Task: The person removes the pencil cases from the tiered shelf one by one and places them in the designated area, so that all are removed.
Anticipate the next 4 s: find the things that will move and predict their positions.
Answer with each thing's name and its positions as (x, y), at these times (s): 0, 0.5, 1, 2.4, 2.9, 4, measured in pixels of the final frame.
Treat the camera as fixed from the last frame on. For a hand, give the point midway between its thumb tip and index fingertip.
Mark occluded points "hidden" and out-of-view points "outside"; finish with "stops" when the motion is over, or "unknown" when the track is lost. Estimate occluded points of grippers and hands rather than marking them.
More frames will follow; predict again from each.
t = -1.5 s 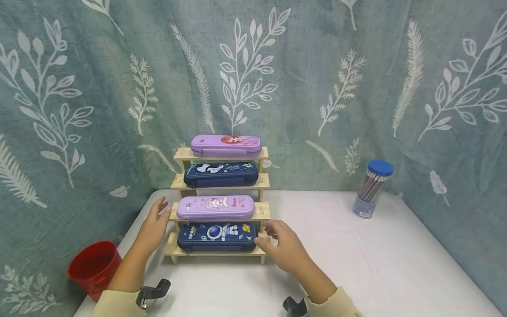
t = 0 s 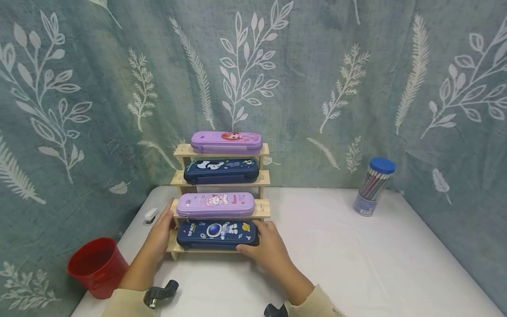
navy astronaut pencil case: (217, 233) (221, 235) (223, 237) (259, 239) (283, 236) (312, 220)
right hand: (251, 229) (254, 230) (257, 230) (292, 230) (314, 228) (343, 217)

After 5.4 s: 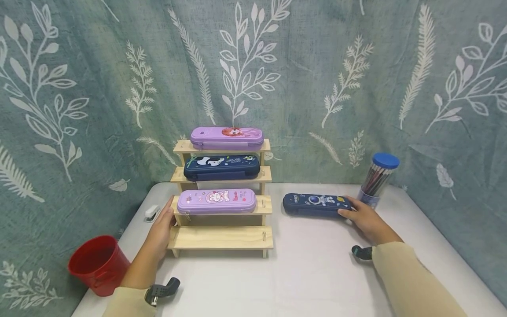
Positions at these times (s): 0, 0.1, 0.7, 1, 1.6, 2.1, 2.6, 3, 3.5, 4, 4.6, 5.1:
lilac bunny pencil case: (217, 200) (217, 200) (217, 200) (217, 200) (217, 200) (217, 200) (217, 200) (216, 200) (216, 200) (217, 203) (221, 210) (238, 211)
right hand: (343, 201) (343, 200) (343, 201) (347, 202) (279, 210) (256, 207) (246, 195) (238, 194) (238, 198) (239, 200) (245, 207) (263, 209)

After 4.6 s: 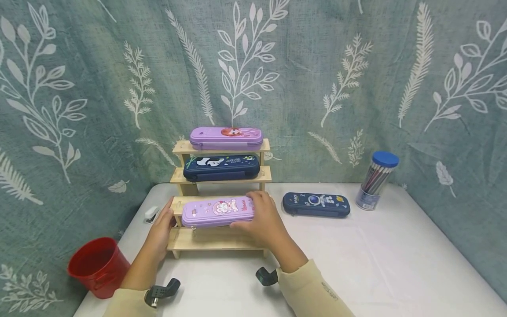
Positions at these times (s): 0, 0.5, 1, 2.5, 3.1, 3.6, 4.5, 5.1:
lilac bunny pencil case: (221, 210) (238, 211) (263, 210) (321, 218) (320, 224) stops
right hand: (245, 207) (263, 209) (286, 210) (339, 217) (338, 222) (339, 222) (336, 207) (263, 182)

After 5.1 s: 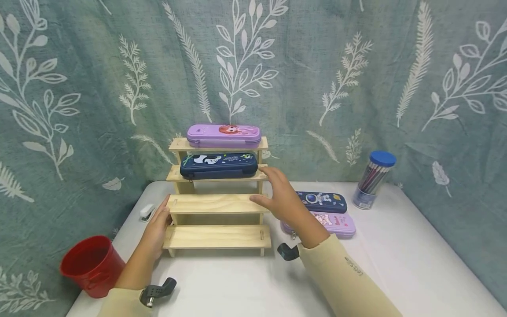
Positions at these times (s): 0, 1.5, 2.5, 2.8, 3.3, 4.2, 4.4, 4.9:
navy panda pencil case: (219, 165) (218, 164) (219, 171) (221, 173) (226, 180) (259, 199) (265, 201) (276, 208)
right hand: (261, 181) (236, 165) (240, 166) (243, 170) (252, 179) (282, 197) (287, 199) (297, 206)

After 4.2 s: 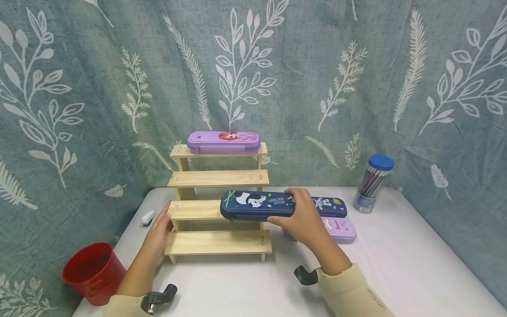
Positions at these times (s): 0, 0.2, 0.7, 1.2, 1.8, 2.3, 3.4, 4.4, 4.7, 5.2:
navy panda pencil case: (259, 204) (265, 206) (276, 213) (290, 219) (316, 226) (324, 238) (323, 249) (325, 252) (325, 252) (305, 254)
right hand: (281, 202) (286, 203) (297, 210) (310, 216) (334, 225) (343, 235) (343, 246) (344, 247) (344, 247) (333, 224)

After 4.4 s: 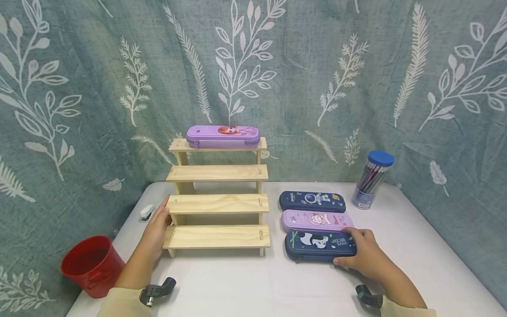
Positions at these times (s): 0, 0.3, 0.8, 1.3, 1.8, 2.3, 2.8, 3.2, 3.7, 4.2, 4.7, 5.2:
navy panda pencil case: (321, 245) (321, 245) (302, 245) stops
purple pencil case with red-haired girl: (223, 135) (223, 135) (223, 135) (223, 135) (223, 135) (223, 136) (222, 136) (223, 137) (226, 142) (232, 150) (239, 167) (252, 183)
right hand: (340, 241) (340, 241) (329, 218) (281, 170) (258, 139) (243, 133) (243, 134) (244, 136) (249, 143) (256, 151) (265, 166) (277, 184)

